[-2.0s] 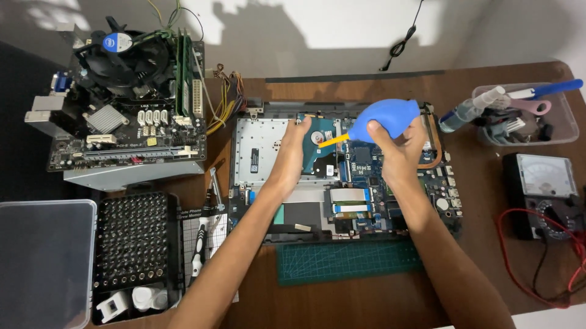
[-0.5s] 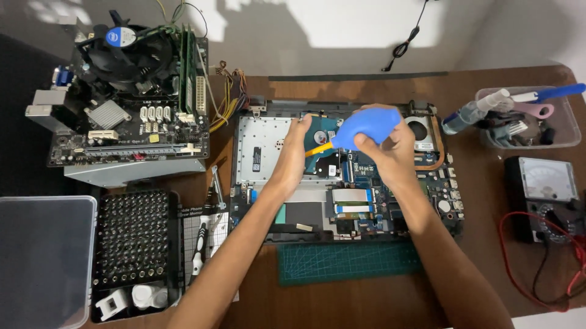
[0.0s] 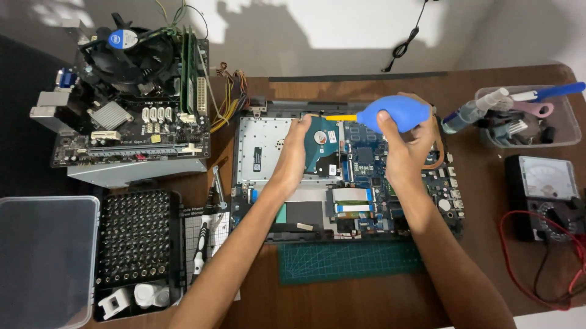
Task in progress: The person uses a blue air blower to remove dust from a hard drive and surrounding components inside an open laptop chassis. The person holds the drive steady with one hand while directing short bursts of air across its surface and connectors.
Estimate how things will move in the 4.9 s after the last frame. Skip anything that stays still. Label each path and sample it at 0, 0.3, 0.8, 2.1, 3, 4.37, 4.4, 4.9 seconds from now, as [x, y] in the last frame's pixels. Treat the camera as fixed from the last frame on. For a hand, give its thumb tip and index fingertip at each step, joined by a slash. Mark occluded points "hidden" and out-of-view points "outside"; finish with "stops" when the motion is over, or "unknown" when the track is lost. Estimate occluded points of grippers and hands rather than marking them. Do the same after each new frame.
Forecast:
blue air blower with yellow nozzle: [392, 114] [402, 118] [390, 125] [399, 125] [406, 117] [374, 123] stops
left hand: [307, 112]/[296, 119] [309, 111]/[296, 119] [310, 113]/[297, 119] [287, 119]/[298, 117] [316, 125]/[314, 122] [307, 116]/[313, 123] stops
right hand: [379, 108]/[398, 115] [385, 110]/[406, 120] [377, 116]/[397, 134] [393, 112]/[407, 131] [423, 103]/[416, 104] [367, 118]/[383, 120] [365, 119]/[382, 125] [366, 120]/[378, 110]

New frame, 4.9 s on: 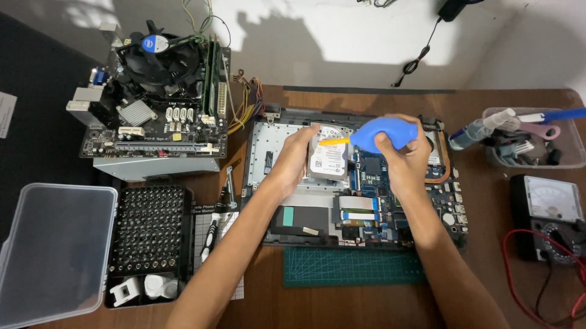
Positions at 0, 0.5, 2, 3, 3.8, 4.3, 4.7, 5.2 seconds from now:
left hand: [322, 124]/[325, 131] [326, 139]/[321, 132] [303, 113]/[317, 127] [304, 114]/[313, 123] [299, 118]/[319, 123] stops
right hand: [377, 132]/[389, 123] [374, 134]/[384, 125] [362, 143]/[386, 121] [361, 146]/[390, 118] [357, 149]/[381, 126] [352, 146]/[372, 127] [361, 143]/[377, 131] [355, 147]/[372, 130]

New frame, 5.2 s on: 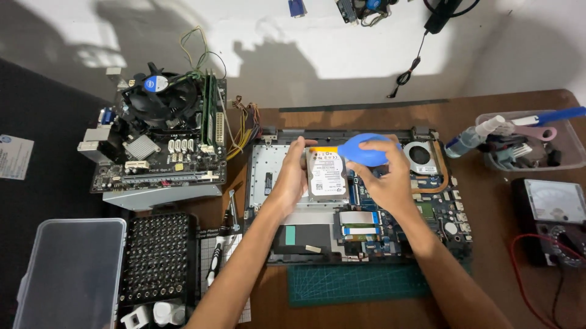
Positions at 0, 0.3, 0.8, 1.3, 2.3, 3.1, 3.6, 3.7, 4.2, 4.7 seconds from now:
blue air blower with yellow nozzle: [365, 150] [366, 151] [362, 150] [374, 147] [366, 145] [383, 141] [394, 140] [395, 142] [396, 143] [385, 149]
right hand: [349, 163]/[363, 146] [349, 165]/[365, 145] [345, 165]/[373, 133] [357, 163]/[405, 127] [363, 153]/[362, 134] [357, 156]/[385, 134] [374, 147]/[396, 133] [376, 146]/[396, 137] [371, 144]/[390, 143] [369, 150]/[392, 136]

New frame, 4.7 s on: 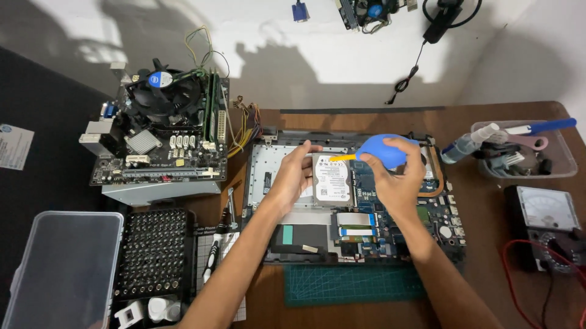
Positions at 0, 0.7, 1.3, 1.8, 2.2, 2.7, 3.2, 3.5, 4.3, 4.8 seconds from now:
blue air blower with yellow nozzle: [383, 152] [365, 153] [371, 159] [369, 157] [368, 161] [368, 163] [371, 164] [401, 154] [399, 147] [405, 141]
right hand: [367, 152]/[391, 139] [344, 167]/[375, 144] [343, 171]/[388, 138] [348, 169]/[376, 139] [348, 167]/[371, 143] [348, 169]/[370, 149] [351, 167]/[370, 152] [382, 149]/[408, 138] [381, 145]/[433, 109] [382, 142]/[437, 116]

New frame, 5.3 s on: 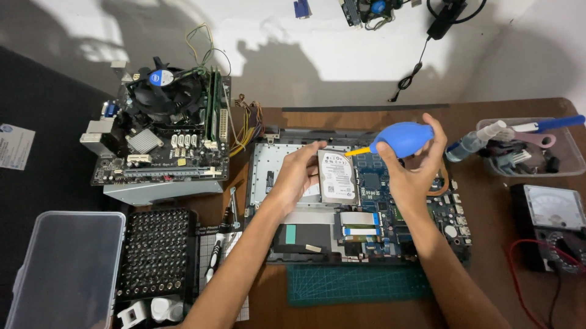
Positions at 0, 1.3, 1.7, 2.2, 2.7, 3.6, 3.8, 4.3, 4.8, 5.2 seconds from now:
blue air blower with yellow nozzle: [400, 140] [390, 147] [387, 152] [376, 149] [375, 153] [374, 157] [378, 150] [385, 146] [403, 153] [413, 154]
left hand: [318, 145]/[327, 145] [326, 162]/[323, 143] [327, 163]/[326, 142] [324, 164]/[324, 142] [327, 164]/[328, 143] [313, 143]/[326, 143] [314, 142]/[325, 143] [313, 141]/[326, 143] [315, 144]/[326, 144] [328, 159]/[328, 144]
right hand: [379, 143]/[430, 113] [366, 152]/[400, 131] [368, 155]/[396, 134] [357, 162]/[384, 129] [357, 163]/[385, 134] [361, 162]/[375, 144] [363, 155]/[382, 136] [368, 151]/[394, 130] [383, 143]/[415, 134] [394, 142]/[423, 135]

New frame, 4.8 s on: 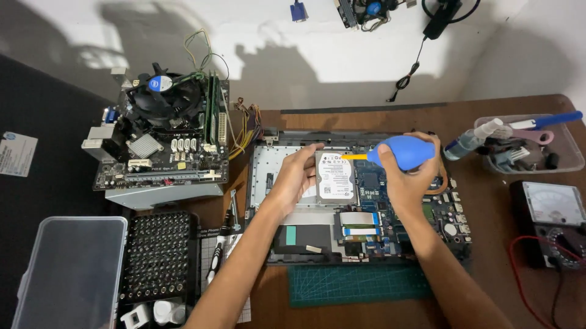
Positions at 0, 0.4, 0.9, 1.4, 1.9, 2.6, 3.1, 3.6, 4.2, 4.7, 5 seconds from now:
blue air blower with yellow nozzle: [400, 154] [410, 154] [409, 155] [408, 155] [400, 154] [376, 152] [372, 151] [373, 153] [375, 153] stops
left hand: [313, 146]/[325, 146] [326, 161]/[327, 146] [327, 165]/[327, 146] [325, 165]/[326, 146] [325, 165]/[326, 147] [310, 144]/[325, 146] [309, 143]/[324, 144] [311, 144]/[324, 145] stops
right hand: [380, 144]/[411, 135] [391, 142]/[419, 135] [396, 149]/[417, 135] [400, 134]/[411, 144] [391, 134]/[405, 140] [372, 159]/[388, 136] [364, 154]/[379, 135] [365, 155]/[379, 135] [370, 151]/[379, 142] [374, 148]/[385, 133] [378, 147]/[385, 138]

